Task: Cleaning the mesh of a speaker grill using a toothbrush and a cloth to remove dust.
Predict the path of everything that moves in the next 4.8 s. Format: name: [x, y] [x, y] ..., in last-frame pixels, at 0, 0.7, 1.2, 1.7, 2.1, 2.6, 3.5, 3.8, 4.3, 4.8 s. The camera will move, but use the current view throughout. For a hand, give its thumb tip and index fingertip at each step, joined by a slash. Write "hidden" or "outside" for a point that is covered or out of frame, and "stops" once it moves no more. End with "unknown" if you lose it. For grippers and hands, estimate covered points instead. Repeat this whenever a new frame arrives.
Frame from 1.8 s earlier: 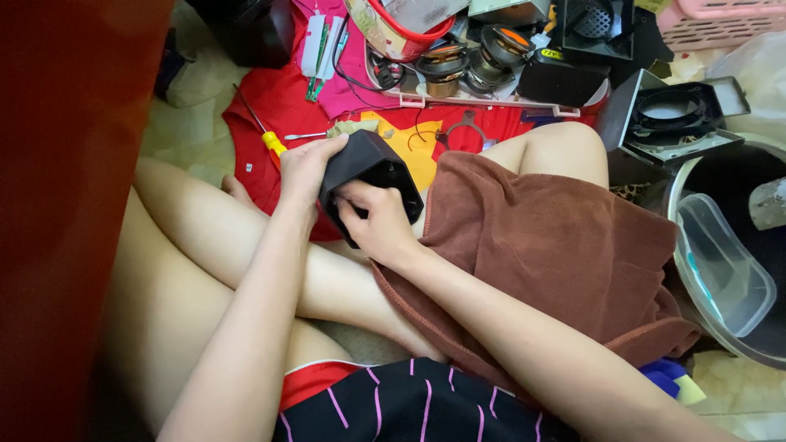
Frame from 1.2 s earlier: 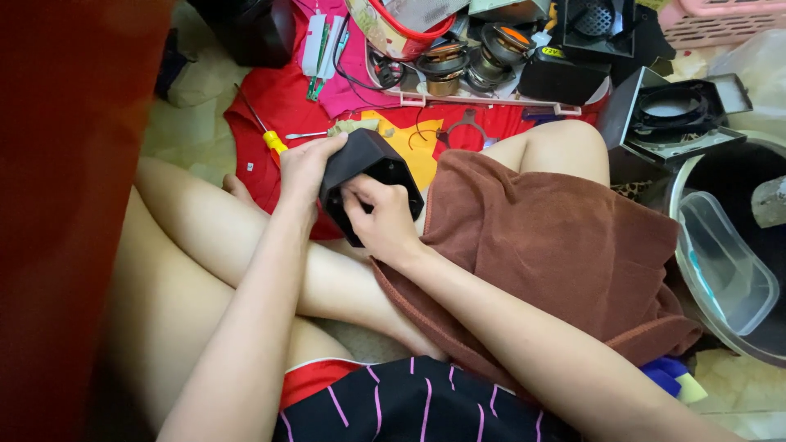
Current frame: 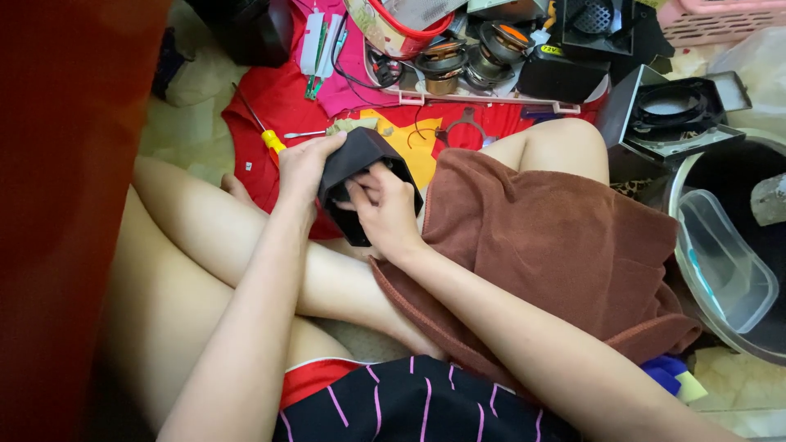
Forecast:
right hand: [351, 184]/[345, 167] [342, 198]/[333, 193] [342, 194]/[332, 188] [341, 193]/[332, 190] [343, 194]/[334, 190] [345, 191]/[334, 187] [352, 188]/[339, 184] [346, 188]/[348, 179] [351, 181]/[355, 174] [364, 168]/[361, 159]

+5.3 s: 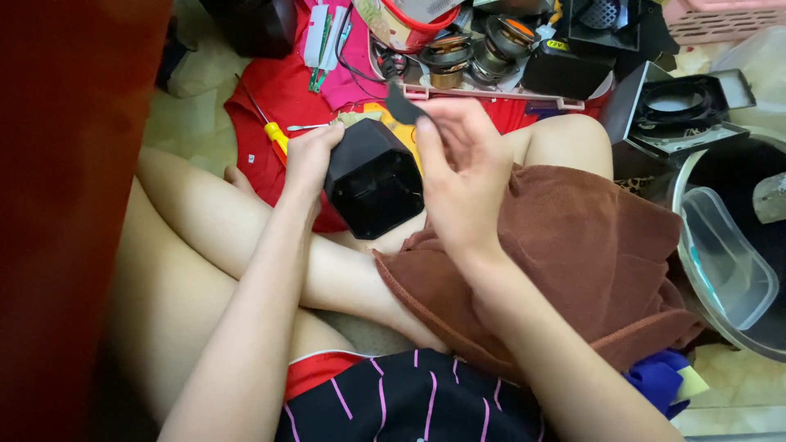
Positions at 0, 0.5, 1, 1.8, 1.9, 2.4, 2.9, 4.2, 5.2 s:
black plastic speaker housing: [375, 179] [374, 179] [374, 191] [382, 171] [383, 162] [382, 157] [393, 161] stops
brown towel: [553, 262] [553, 262] [553, 262] [529, 267] [528, 271] [522, 226] [528, 230] [522, 231] [514, 237]
small piece of sandpaper: [403, 106] [389, 128] [346, 151] [420, 127] [420, 127] hidden hidden hidden hidden
left hand: [338, 126]/[337, 121] [340, 118]/[352, 119] [330, 111]/[361, 128] [380, 143]/[359, 135] [375, 135]/[355, 134] [395, 132]/[377, 143] [398, 159]/[373, 140] [399, 156]/[380, 132] [396, 156]/[373, 135]
right hand: [417, 124]/[415, 105] [414, 141]/[399, 135] [373, 159]/[362, 153] [453, 185]/[474, 153] [488, 177]/[492, 162] [366, 171]/[378, 153] [386, 174]/[386, 168] [377, 198]/[393, 208] [393, 153]/[381, 148]

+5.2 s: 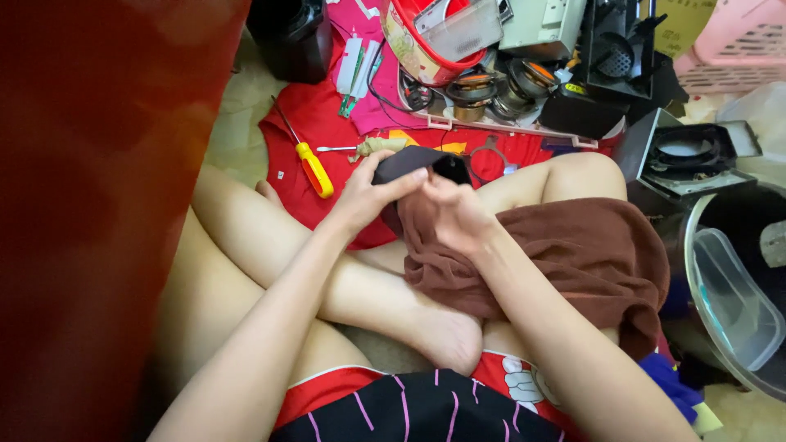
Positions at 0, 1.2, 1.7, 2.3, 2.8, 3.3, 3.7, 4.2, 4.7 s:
right hand: [423, 176]/[410, 171] [408, 206]/[398, 206] [398, 194]/[395, 201] [418, 188]/[412, 189] [427, 185]/[409, 178] [409, 189]/[412, 163] [415, 200]/[414, 183] [410, 214]/[412, 212] [411, 204]/[403, 204]

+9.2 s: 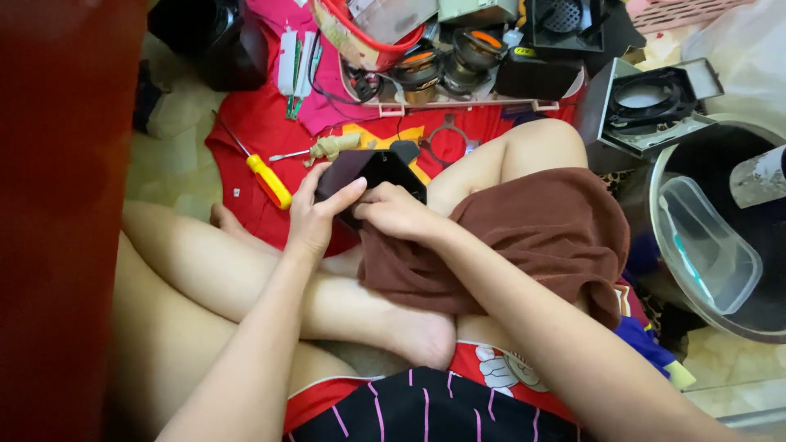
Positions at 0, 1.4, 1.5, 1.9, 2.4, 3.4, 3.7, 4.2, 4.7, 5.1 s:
black plastic speaker housing: [371, 184] [371, 181] [373, 180] [371, 180] [372, 180] [367, 169] [365, 189] [382, 214] [385, 191] [355, 169]
left hand: [367, 184]/[341, 164] [371, 178]/[351, 150] [373, 180]/[351, 150] [374, 181]/[352, 151] [378, 184]/[352, 147] [356, 178]/[359, 166] [365, 185]/[363, 173] [378, 188]/[376, 185] [364, 165]/[357, 187] [326, 194]/[336, 182]
right hand: [351, 212]/[350, 219] [351, 187]/[341, 168] [348, 195]/[338, 178] [354, 200]/[341, 192] [355, 203]/[344, 196] [432, 177]/[403, 171] [333, 163]/[312, 131] [374, 160]/[361, 150] [378, 146]/[367, 148] [393, 125]/[426, 146]

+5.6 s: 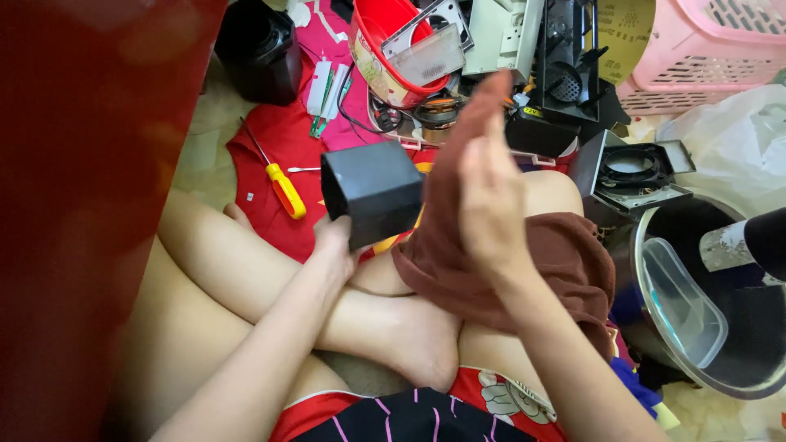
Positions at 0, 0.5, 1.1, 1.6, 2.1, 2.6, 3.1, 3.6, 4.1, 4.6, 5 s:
black plastic speaker housing: [372, 193] [371, 197] [400, 221] [379, 197] [351, 178] [399, 233] [357, 191] [352, 191] [358, 189] [383, 167] [396, 204]
brown towel: [504, 258] [506, 271] [506, 269] [496, 277] [496, 279] [498, 273] [495, 276] [493, 272] [492, 273] [494, 276] [490, 279]
left hand: [349, 220]/[354, 208] [362, 196]/[366, 191] [349, 190]/[369, 192] [322, 217]/[337, 214] [321, 244]/[333, 235] [335, 248]/[344, 238] [336, 258]/[344, 243] [340, 256]/[345, 238] [362, 214]/[365, 187] [368, 213]/[368, 182] [369, 212]/[377, 192]
right hand: [473, 154]/[488, 116] [381, 164]/[376, 137] [454, 282]/[411, 175] [445, 207]/[419, 202] [415, 235]/[408, 231] [462, 185]/[456, 206] [442, 215]/[418, 222] [420, 163]/[408, 123] [423, 192]/[417, 185] [432, 189]/[404, 175] [470, 188]/[454, 184]

